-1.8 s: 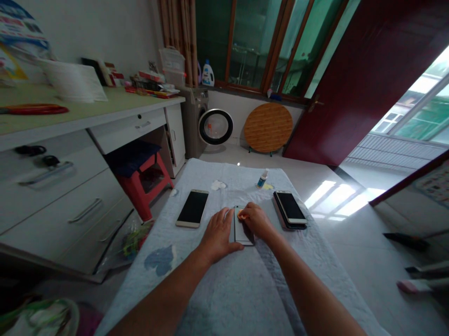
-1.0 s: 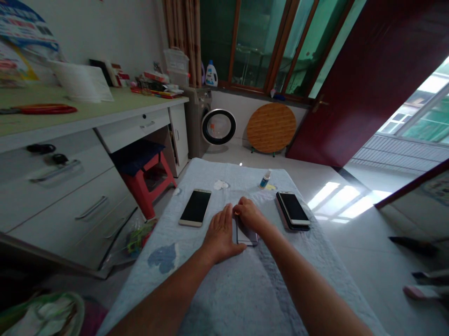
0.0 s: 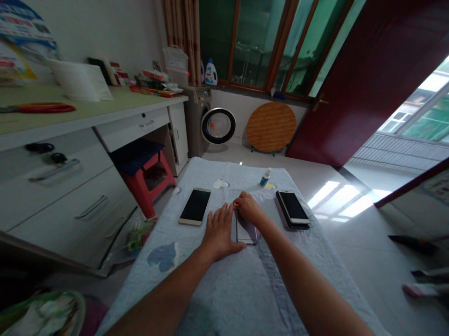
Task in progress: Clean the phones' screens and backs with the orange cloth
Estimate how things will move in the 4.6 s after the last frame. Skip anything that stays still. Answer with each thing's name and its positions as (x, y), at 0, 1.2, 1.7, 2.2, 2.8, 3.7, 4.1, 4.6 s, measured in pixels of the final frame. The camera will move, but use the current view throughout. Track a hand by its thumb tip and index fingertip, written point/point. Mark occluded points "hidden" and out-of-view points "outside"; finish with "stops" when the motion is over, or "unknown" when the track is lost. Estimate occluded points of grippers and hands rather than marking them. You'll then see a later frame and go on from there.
orange cloth: (236, 205) (235, 205) (241, 201) (235, 204) (254, 208) (252, 207) (244, 222) (240, 204)
left hand: (241, 245)/(232, 206) (243, 246)/(234, 215) (245, 246)/(241, 218) (244, 245)/(241, 218) (245, 246)/(242, 219) (244, 246)/(242, 219) (243, 244)/(237, 214) (244, 245)/(239, 216)
right hand: (235, 204)/(234, 207) (235, 204)/(233, 207) (242, 201)/(240, 204) (235, 203)/(235, 207) (253, 208)/(254, 213) (254, 206)/(251, 211) (245, 221)/(240, 225) (243, 203)/(239, 206)

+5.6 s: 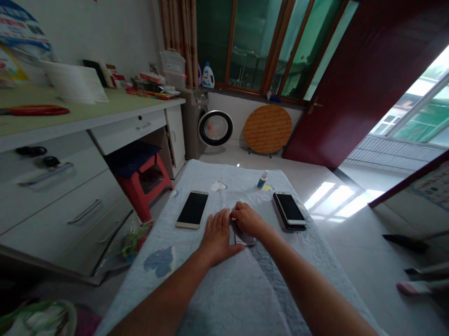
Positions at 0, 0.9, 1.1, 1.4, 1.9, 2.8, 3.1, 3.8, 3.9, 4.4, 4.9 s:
orange cloth: (234, 217) (232, 208) (232, 207) (239, 202) (252, 206) (255, 236) (246, 212) (238, 219) (239, 211) (243, 243) (243, 211)
silver iPhone with black front: (243, 233) (244, 229) (244, 229) (244, 227) (244, 226) (243, 227) (243, 227) (242, 230) (243, 228) (243, 221) (243, 228)
left hand: (241, 246)/(230, 211) (241, 246)/(234, 220) (242, 246)/(239, 221) stops
right hand: (233, 218)/(232, 221) (232, 208)/(231, 211) (233, 207)/(232, 210) (240, 202)/(239, 206) (252, 205)/(252, 209) (257, 237)/(255, 240) (248, 212)/(246, 213) (239, 217)/(235, 222) (240, 210)/(237, 213) (243, 243)/(237, 248) (243, 211)/(238, 213)

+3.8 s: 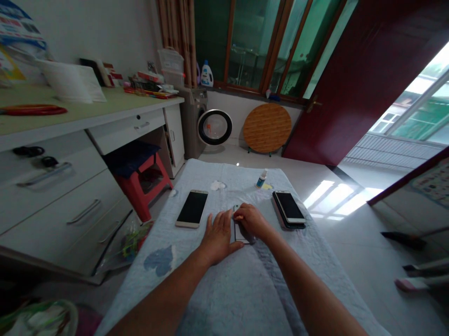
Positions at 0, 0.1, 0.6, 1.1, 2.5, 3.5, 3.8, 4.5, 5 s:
orange cloth: (238, 217) (239, 209) (243, 241) (242, 210) (248, 230) (245, 247) (238, 247) (248, 218) (244, 237)
silver iPhone with black front: (242, 229) (243, 226) (243, 220) (243, 227) (242, 224) (243, 222) (243, 220) (244, 226) (242, 221)
left hand: (241, 243)/(234, 211) (240, 243)/(233, 209) (243, 245)/(240, 220) (241, 244)/(238, 215) (233, 231)/(239, 219) (235, 232)/(239, 219) stops
right hand: (238, 215)/(235, 220) (240, 208)/(236, 212) (242, 241)/(237, 246) (243, 210)/(238, 212) (249, 227)/(243, 231) (242, 243)/(240, 244) (236, 244)/(233, 243) (247, 217)/(245, 220) (243, 236)/(240, 240)

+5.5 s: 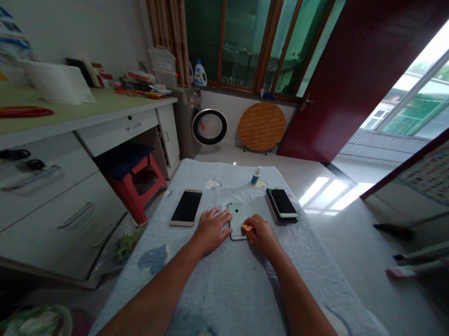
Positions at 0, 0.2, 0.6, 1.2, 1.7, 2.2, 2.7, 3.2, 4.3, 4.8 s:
orange cloth: (246, 228) (256, 220) (256, 216) (257, 220) (258, 216) (261, 214) (266, 221) stops
left hand: (231, 231)/(233, 216) (236, 247)/(233, 216) (237, 247)/(235, 219) (236, 244)/(235, 222) (224, 221)/(228, 215) (223, 219)/(226, 215) (223, 221)/(225, 215) (223, 219)/(225, 215) (226, 217)/(227, 208) (224, 213)/(226, 204)
right hand: (247, 227)/(244, 230) (254, 218)/(253, 218) (253, 222)/(254, 226) (252, 220)/(252, 215) (252, 225)/(250, 229) (252, 222)/(251, 224) (226, 239)/(234, 224) (252, 225)/(251, 229) (237, 231)/(235, 224) (249, 226)/(243, 212)

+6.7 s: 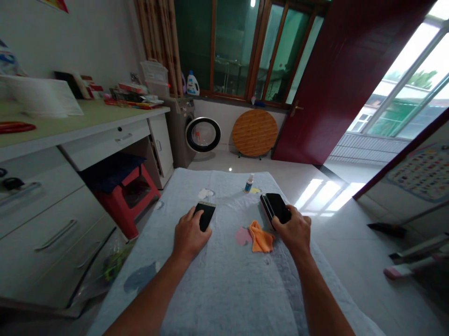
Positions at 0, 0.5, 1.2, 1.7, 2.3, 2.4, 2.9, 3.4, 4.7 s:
orange cloth: (261, 239) (261, 239) (256, 237) (245, 232) (231, 230) (231, 233) (228, 236) (230, 239) (229, 248)
gold phone with black screen: (202, 219) (207, 223) (214, 229) (220, 231) (224, 233) (224, 233) (224, 233) (224, 233) (227, 229)
left hand: (206, 226)/(202, 211) (211, 230)/(207, 216) (222, 241)/(213, 217) (222, 259)/(218, 216) (230, 237)/(231, 225) (230, 234)/(231, 226) (228, 233)/(225, 222) (228, 234)/(229, 229) (227, 264)/(222, 221)
right hand: (277, 217)/(286, 206) (274, 213)/(282, 204) (262, 236)/(254, 229) (250, 230)/(244, 225) (234, 228)/(229, 231) (234, 230)/(229, 226) (231, 240)/(228, 226) (231, 238)/(234, 228) (235, 249)/(226, 249)

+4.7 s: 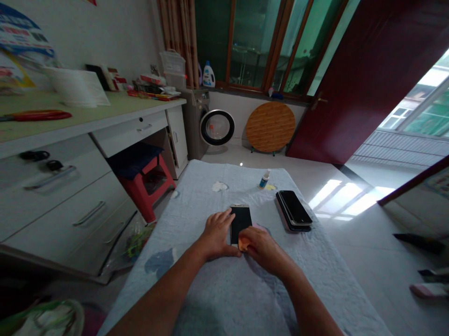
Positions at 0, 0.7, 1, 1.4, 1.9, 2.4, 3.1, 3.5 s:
orange cloth: (243, 244) (246, 207) (231, 207) (247, 205) (234, 206) (248, 203) (240, 202) (255, 208)
right hand: (249, 245)/(240, 243) (248, 207)/(244, 210) (231, 205)/(230, 211) (250, 206)/(246, 208) (234, 205)/(233, 209) (248, 202)/(247, 204) (241, 203)/(240, 204) (256, 207)/(255, 209)

